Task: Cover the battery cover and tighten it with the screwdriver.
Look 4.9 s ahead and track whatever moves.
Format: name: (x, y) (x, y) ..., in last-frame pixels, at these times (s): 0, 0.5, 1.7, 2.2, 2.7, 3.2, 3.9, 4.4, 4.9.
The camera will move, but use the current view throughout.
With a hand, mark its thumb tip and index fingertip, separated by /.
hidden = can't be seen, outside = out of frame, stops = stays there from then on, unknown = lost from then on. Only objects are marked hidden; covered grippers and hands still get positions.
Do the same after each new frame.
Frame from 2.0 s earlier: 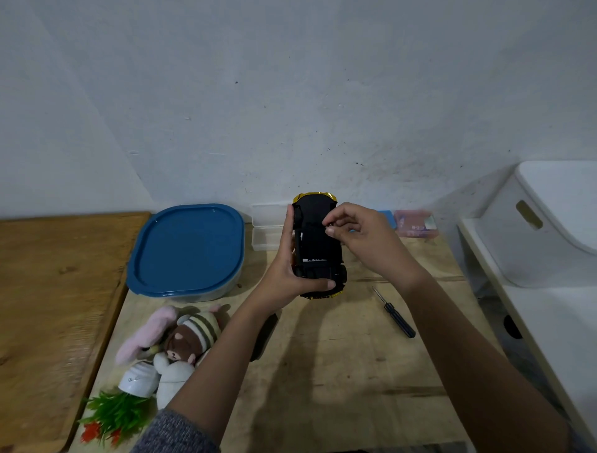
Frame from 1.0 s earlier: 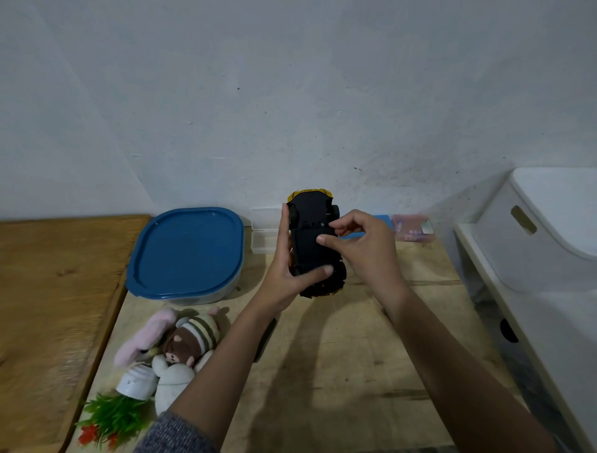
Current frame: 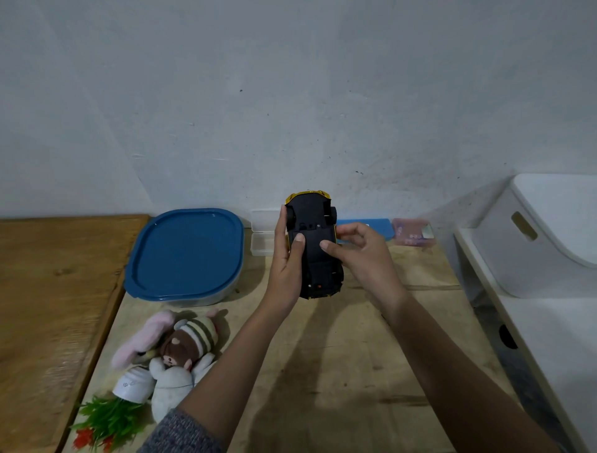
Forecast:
gold toy car with black underside: (313, 244) (315, 247) (312, 246) (320, 266) (315, 285) (305, 252) (302, 221) (299, 225) (298, 225)
black-handled screwdriver: (388, 319) (388, 319) (388, 319) (388, 318) (388, 317) (375, 219) (351, 205) (342, 210) (340, 211)
left hand: (301, 235)/(288, 205) (311, 241)/(291, 208) (308, 242)/(289, 208) (313, 259)/(297, 228) (311, 277)/(293, 249) (298, 244)/(279, 214) (296, 211)/(273, 175) (292, 216)/(268, 181) (290, 217)/(265, 181)
right hand: (320, 241)/(332, 232) (322, 242)/(338, 237) (316, 254)/(335, 240) (326, 259)/(336, 258) (384, 326)/(394, 318) (368, 221)/(376, 212) (343, 202)/(349, 196) (336, 208)/(341, 203) (335, 209)/(338, 203)

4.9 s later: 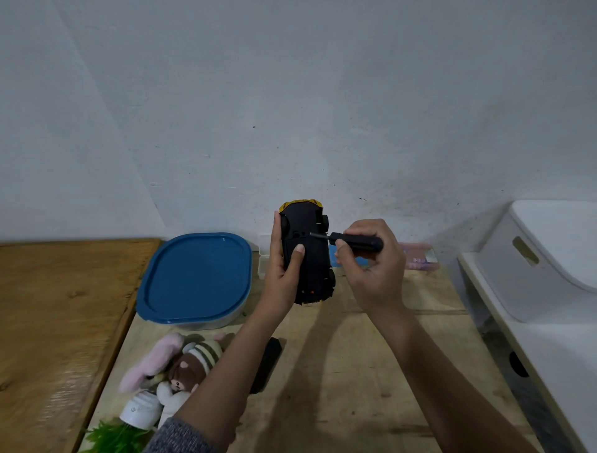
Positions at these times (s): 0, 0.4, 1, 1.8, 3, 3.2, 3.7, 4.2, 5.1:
gold toy car with black underside: (307, 251) (309, 252) (314, 257) (309, 263) (327, 293) (327, 291) stops
black-handled screwdriver: (348, 240) (349, 243) (355, 249) (358, 233) (334, 266) (337, 263) (340, 258) (335, 258) (350, 245)
left hand: (299, 243)/(276, 210) (303, 243)/(281, 209) (307, 249)/(284, 215) (305, 251)/(282, 219) (320, 282)/(308, 246) (320, 279)/(310, 242) (322, 275)/(308, 240) (321, 277)/(314, 238) (323, 277)/(307, 241)
right hand: (342, 237)/(345, 231) (343, 239)/(346, 235) (344, 245)/(351, 239) (355, 229)/(353, 228) (333, 269)/(329, 265) (335, 268)/(332, 265) (336, 265)/(336, 265) (330, 268)/(338, 272) (331, 266)/(359, 265)

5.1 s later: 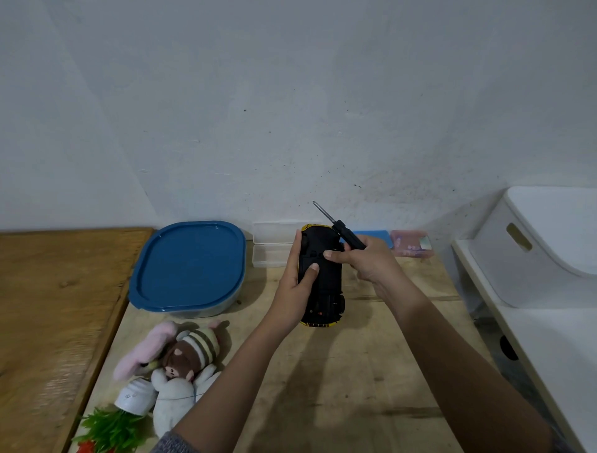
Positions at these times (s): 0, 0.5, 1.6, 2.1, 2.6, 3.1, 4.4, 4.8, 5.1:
gold toy car with black underside: (322, 276) (310, 268) (305, 258) (303, 255) (304, 253) (304, 252) (302, 257) stops
black-handled screwdriver: (342, 230) (376, 210) (343, 262) (340, 258) (342, 247) (346, 243) (337, 236) stops
left hand: (316, 264)/(300, 227) (304, 260)/(286, 227) (301, 250)/(280, 216) (298, 246)/(278, 213) (298, 242)/(278, 209) (299, 242)/(280, 208) (297, 249)/(282, 214) stops
right hand: (323, 252)/(351, 251) (377, 216)/(378, 210) (339, 256)/(342, 257) (335, 254)/(339, 251) (338, 242)/(343, 241) (345, 231)/(348, 237) (345, 240)/(342, 228) (332, 223)/(343, 225) (333, 223)/(356, 230)

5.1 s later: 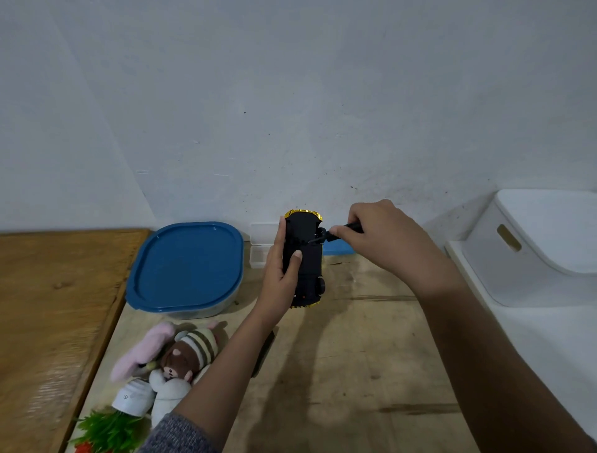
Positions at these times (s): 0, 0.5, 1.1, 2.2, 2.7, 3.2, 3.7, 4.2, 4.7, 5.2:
gold toy car with black underside: (304, 258) (307, 257) (307, 258) (310, 255) (312, 260) (312, 263) (310, 262) (313, 256) (312, 257) (318, 260)
black-handled screwdriver: (337, 234) (340, 231) (338, 229) (342, 229) (341, 234) (337, 237) (337, 230) (342, 217) (340, 226) (343, 226)
left hand: (299, 249)/(285, 215) (303, 247)/(289, 211) (302, 247)/(288, 213) (305, 245)/(290, 210) (315, 258)/(291, 216) (312, 258)/(291, 219) (312, 257)/(291, 218) (312, 253)/(293, 213) (313, 251)/(293, 211) (319, 253)/(302, 214)
right hand: (331, 223)/(354, 230) (329, 218)/(349, 217) (336, 224)/(345, 222) (331, 228)/(344, 217) (343, 225)/(355, 230) (328, 225)/(350, 226) (325, 230)/(332, 212) (330, 226)/(333, 212) (335, 222)/(349, 220) (332, 219)/(343, 218)

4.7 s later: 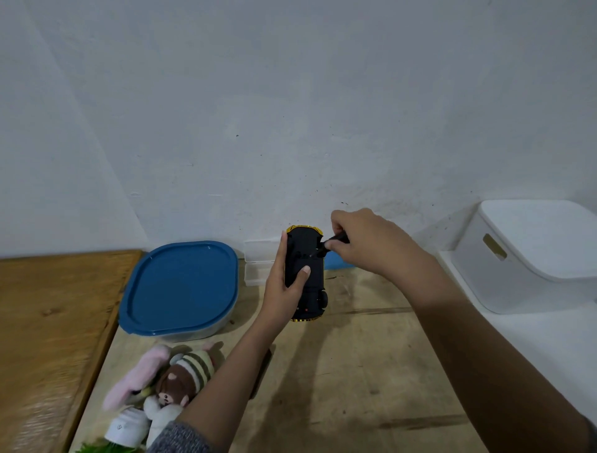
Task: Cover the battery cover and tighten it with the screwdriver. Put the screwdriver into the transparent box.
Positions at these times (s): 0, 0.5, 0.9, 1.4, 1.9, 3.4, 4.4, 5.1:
gold toy car with black underside: (306, 273) (312, 276) (307, 276) (309, 274) (311, 272) (314, 293) (338, 311) (344, 309)
black-handled screwdriver: (333, 242) (336, 242) (342, 258) (344, 256) (347, 253) (354, 286) (408, 307) (397, 303)
left hand: (307, 267)/(286, 229) (313, 269)/(295, 231) (306, 268)/(290, 233) (309, 266)/(293, 229) (311, 264)/(295, 226) (316, 286)/(293, 260) (343, 297)/(332, 283) (359, 322)/(343, 297)
right hand: (327, 239)/(341, 236) (325, 236)/(335, 234) (346, 238)/(355, 267) (347, 239)/(366, 254) (345, 250)/(359, 253) (357, 282)/(355, 298) (410, 308)/(405, 318) (398, 301)/(394, 314)

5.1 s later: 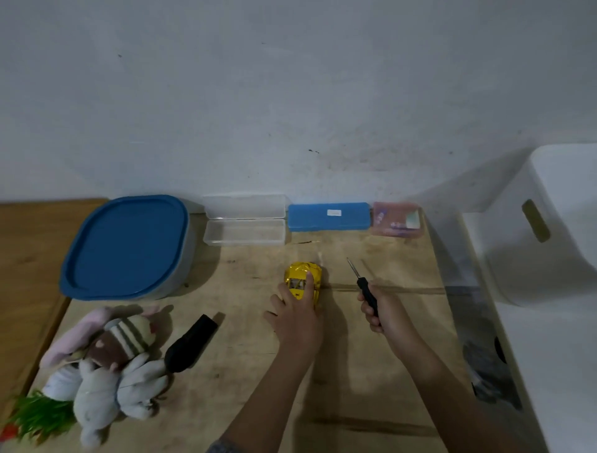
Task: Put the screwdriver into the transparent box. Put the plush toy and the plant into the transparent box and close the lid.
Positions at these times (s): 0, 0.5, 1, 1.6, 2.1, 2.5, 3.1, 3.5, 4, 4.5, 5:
gold toy car with black underside: (303, 285) (293, 307) stops
black-handled screwdriver: (365, 288) (266, 220) (238, 228) (237, 228) hidden hidden hidden hidden hidden hidden hidden
slim transparent hinged box: (245, 220) (245, 220) (245, 220) (245, 225) (246, 223) (247, 219) (223, 217) (200, 221) stops
blue square container lid: (126, 248) (126, 248) (126, 248) (126, 248) (126, 248) (126, 248) (126, 248) (126, 248) (148, 246) (121, 228) (191, 208)
left hand: (319, 301)/(306, 270) (232, 245)/(192, 224) (232, 239)/(206, 219) (234, 237)/(208, 220) (225, 232)/(207, 220) (218, 220)/(207, 213) (183, 263)/(181, 247) (63, 301)/(33, 268) (90, 291)/(87, 262) (94, 295)/(88, 260) (95, 304)/(67, 250)
right hand: (370, 283)/(358, 301) (266, 222)/(265, 221) (246, 227)/(245, 220) (248, 216)/(247, 205) (250, 238)/(246, 225) (252, 240)/(246, 226) (223, 229)/(216, 217) (51, 262)/(51, 248) (54, 281)/(70, 273) (12, 256)/(32, 244) (135, 241)/(124, 224)

